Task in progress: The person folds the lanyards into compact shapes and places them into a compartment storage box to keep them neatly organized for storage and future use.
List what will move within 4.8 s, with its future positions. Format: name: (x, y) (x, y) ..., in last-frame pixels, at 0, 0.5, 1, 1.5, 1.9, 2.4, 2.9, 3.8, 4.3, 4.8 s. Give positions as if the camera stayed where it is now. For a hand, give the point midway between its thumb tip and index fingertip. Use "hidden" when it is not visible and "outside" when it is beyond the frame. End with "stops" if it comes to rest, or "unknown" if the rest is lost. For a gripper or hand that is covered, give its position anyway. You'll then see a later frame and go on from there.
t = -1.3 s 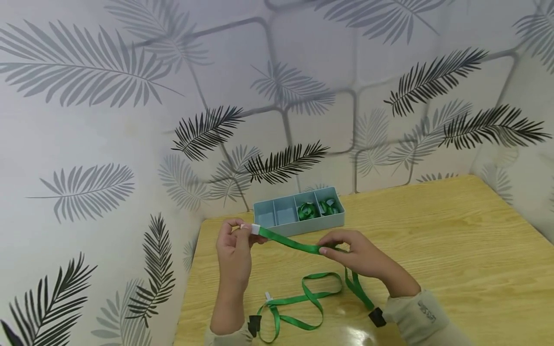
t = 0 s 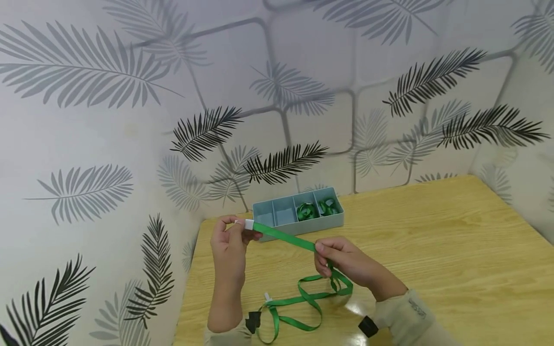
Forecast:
green lanyard with white clip: (310, 247) (312, 240) (328, 244) (333, 244) (341, 254) (332, 249) (330, 247) stops
left hand: (247, 217) (239, 222) (269, 237) (301, 254) (313, 246) (338, 251) (337, 251) (333, 249) (335, 252) (329, 250)
right hand: (321, 249) (334, 245) (334, 243) (326, 231) (322, 223) (316, 227) (316, 227) (319, 226) (322, 225) (327, 235)

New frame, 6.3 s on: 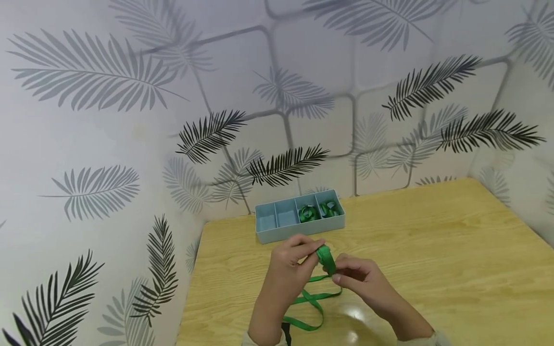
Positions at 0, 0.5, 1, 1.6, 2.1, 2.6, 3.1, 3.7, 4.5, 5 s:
green lanyard with white clip: (326, 259) (333, 264) (337, 269) (340, 270) (342, 272) (335, 271) (335, 267) (339, 258) (336, 258) (337, 271)
left hand: (322, 240) (325, 243) (335, 252) (338, 257) (339, 258) (332, 257) (331, 260) (333, 258) (330, 252) (338, 265)
right hand: (328, 266) (336, 246) (330, 258) (329, 264) (331, 263) (328, 262) (330, 253) (333, 245) (332, 247) (332, 256)

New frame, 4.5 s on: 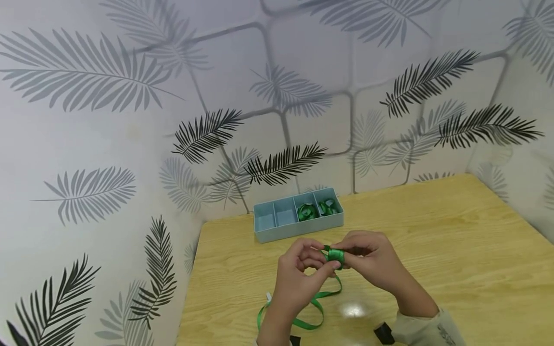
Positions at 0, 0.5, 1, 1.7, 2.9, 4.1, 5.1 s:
green lanyard with white clip: (335, 257) (336, 270) (335, 270) (351, 285) (299, 262) (302, 263) (283, 224)
left hand: (329, 251) (337, 264) (335, 269) (344, 284) (297, 264) (302, 264) (285, 224)
right hand: (331, 246) (332, 255) (333, 257) (345, 273) (339, 213) (324, 202) (322, 202)

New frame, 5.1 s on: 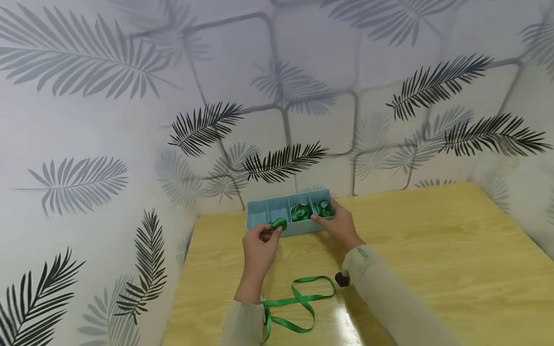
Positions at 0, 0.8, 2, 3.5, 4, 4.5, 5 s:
green lanyard with white clip: (279, 225) (281, 213) stops
green lanyard with white clip: (298, 302) (298, 302) (296, 299) (292, 294) (297, 271) (303, 266) (302, 269)
left hand: (281, 225) (284, 215) (259, 288) (271, 254) (275, 234) stops
right hand: (320, 203) (321, 203) (321, 204) (318, 199) (290, 223) (285, 238) (284, 239)

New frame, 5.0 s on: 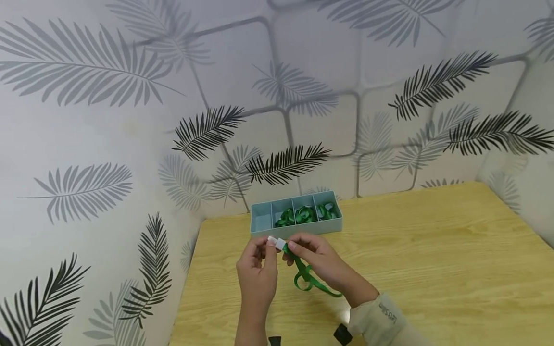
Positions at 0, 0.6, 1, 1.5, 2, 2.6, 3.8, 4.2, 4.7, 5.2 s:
green lanyard with white clip: (304, 272) (306, 271) (299, 273) (298, 276) (309, 277) (309, 263) (287, 242) (297, 245) (290, 257) (286, 272)
left hand: (276, 235) (273, 235) (272, 236) (268, 236) (266, 237) (247, 235) (215, 237) (212, 237) (220, 234) (259, 230)
right hand: (287, 241) (288, 246) (286, 250) (286, 258) (297, 262) (300, 253) (343, 234) (359, 234) (365, 240) (296, 257)

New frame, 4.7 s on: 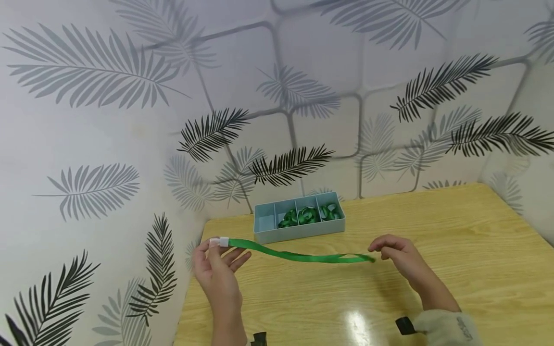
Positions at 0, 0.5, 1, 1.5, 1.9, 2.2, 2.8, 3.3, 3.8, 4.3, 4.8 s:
green lanyard with white clip: (293, 256) (289, 269) (291, 267) (287, 274) (288, 279) (296, 289) (309, 271) (327, 275) (325, 273) (319, 261) (322, 268)
left hand: (224, 232) (262, 228) (254, 227) (249, 228) (251, 234) (256, 237) (276, 247) (295, 250) (321, 256) (322, 259) (325, 266)
right hand: (367, 241) (299, 256) (298, 268) (301, 284) (303, 292) (304, 294) (306, 263) (310, 247) (310, 245) (310, 249) (311, 252)

